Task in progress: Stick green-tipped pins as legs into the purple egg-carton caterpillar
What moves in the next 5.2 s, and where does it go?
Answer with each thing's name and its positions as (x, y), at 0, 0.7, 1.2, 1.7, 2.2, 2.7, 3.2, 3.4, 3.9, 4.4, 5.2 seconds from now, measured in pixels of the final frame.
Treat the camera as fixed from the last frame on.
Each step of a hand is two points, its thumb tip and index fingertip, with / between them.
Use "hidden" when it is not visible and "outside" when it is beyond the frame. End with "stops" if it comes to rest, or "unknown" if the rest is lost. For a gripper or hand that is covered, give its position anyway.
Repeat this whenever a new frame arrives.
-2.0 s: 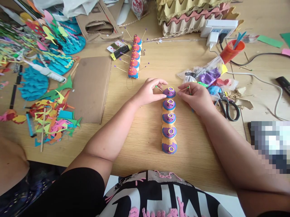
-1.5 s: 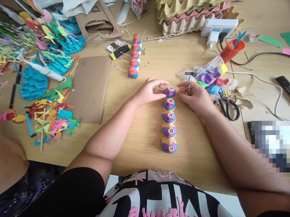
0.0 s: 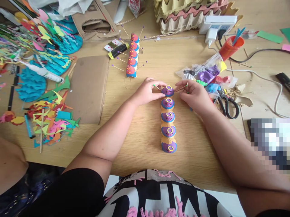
right hand: (179, 96)/(176, 86) (179, 97)/(176, 87) (178, 97)/(175, 86) (180, 97)/(176, 86) (180, 98)/(176, 86) (180, 97)/(176, 87) (181, 97)/(176, 87) (181, 97)/(176, 87) (176, 93)/(177, 89) (174, 89)/(179, 89) (174, 88)/(177, 89)

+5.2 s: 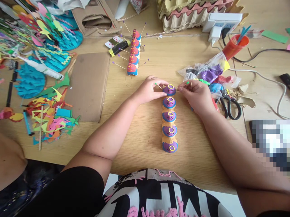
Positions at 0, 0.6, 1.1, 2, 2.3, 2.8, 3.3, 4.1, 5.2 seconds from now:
purple egg-carton caterpillar: (169, 117) (170, 117) (170, 117) (170, 112) (171, 106) stops
green-tipped pin: (183, 86) (182, 87) (186, 88) (178, 97) (178, 94) (190, 91) (189, 88) (200, 96) (178, 90)
green-tipped pin: (191, 86) (190, 86) (193, 83) (182, 92) (182, 92) (192, 80) (192, 78) (203, 84) hidden
left hand: (165, 95)/(169, 86) (166, 95)/(169, 86) (165, 96)/(169, 83) (157, 89)/(159, 72) (155, 87)/(155, 71) (155, 79)/(155, 68) (163, 77)/(162, 76) (178, 89)/(173, 92) (180, 93)/(183, 87)
right hand: (176, 87)/(179, 88) (176, 89)/(178, 89) (180, 90)/(181, 79) (170, 100)/(175, 92) (170, 96)/(179, 93) (195, 72)/(191, 80) (203, 67)/(189, 71) (221, 84)/(204, 82) (183, 89)/(181, 95)

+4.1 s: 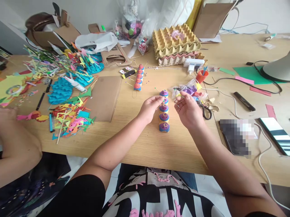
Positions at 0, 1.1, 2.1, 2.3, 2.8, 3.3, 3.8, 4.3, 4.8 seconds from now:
green-tipped pin: (178, 100) (167, 98) (166, 99) (166, 99) (163, 96) (163, 96) (166, 101) (163, 95) (165, 96)
left hand: (166, 96)/(164, 99) (168, 100)/(170, 97) (167, 100)/(168, 100) (167, 99)/(167, 100) (164, 95)/(165, 97) (164, 96)/(165, 98) (168, 101)/(168, 102) (159, 92)/(158, 94) (162, 92)/(161, 95)
right hand: (185, 93)/(180, 93) (168, 96)/(169, 101) (168, 97)/(169, 103) (168, 97)/(169, 103) (171, 95)/(173, 99) (167, 97)/(169, 102) (162, 104)/(165, 104) (173, 98)/(175, 99) (167, 97)/(169, 101)

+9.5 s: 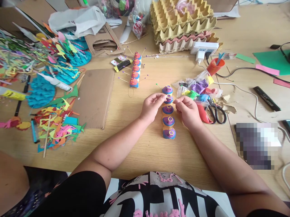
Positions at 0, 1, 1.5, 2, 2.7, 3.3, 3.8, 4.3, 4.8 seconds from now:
green-tipped pin: (170, 99) (170, 99) (167, 99) (156, 93) (157, 95) stops
left hand: (168, 94)/(167, 96) (168, 94)/(166, 96) (171, 99)/(170, 100) (158, 90)/(156, 93) (159, 94)/(159, 96) stops
right hand: (174, 99)/(176, 104) (174, 98)/(177, 103) (173, 100)/(173, 104) (172, 101)/(174, 95) (170, 102)/(170, 94) (169, 103)/(168, 94) stops

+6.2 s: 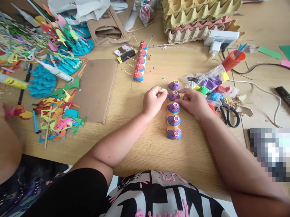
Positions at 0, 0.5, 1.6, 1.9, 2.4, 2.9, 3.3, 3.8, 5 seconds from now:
green-tipped pin: hidden hidden (190, 88) (193, 86) (198, 84) (224, 79) (258, 47) hidden hidden
left hand: (166, 91)/(165, 95) (167, 92)/(166, 95) (164, 91)/(161, 85) (162, 86)/(156, 81) (167, 91)/(164, 85) (166, 90)/(164, 85) (166, 90)/(165, 84) (166, 89)/(164, 84) (175, 97)/(176, 92)
right hand: (175, 100)/(175, 93) (175, 100)/(175, 93) (183, 92)/(183, 87) (192, 88)/(194, 81) (191, 85)/(197, 79) (219, 85)/(232, 72) (251, 54)/(250, 48) (230, 57)/(237, 53) (199, 85)/(201, 90)

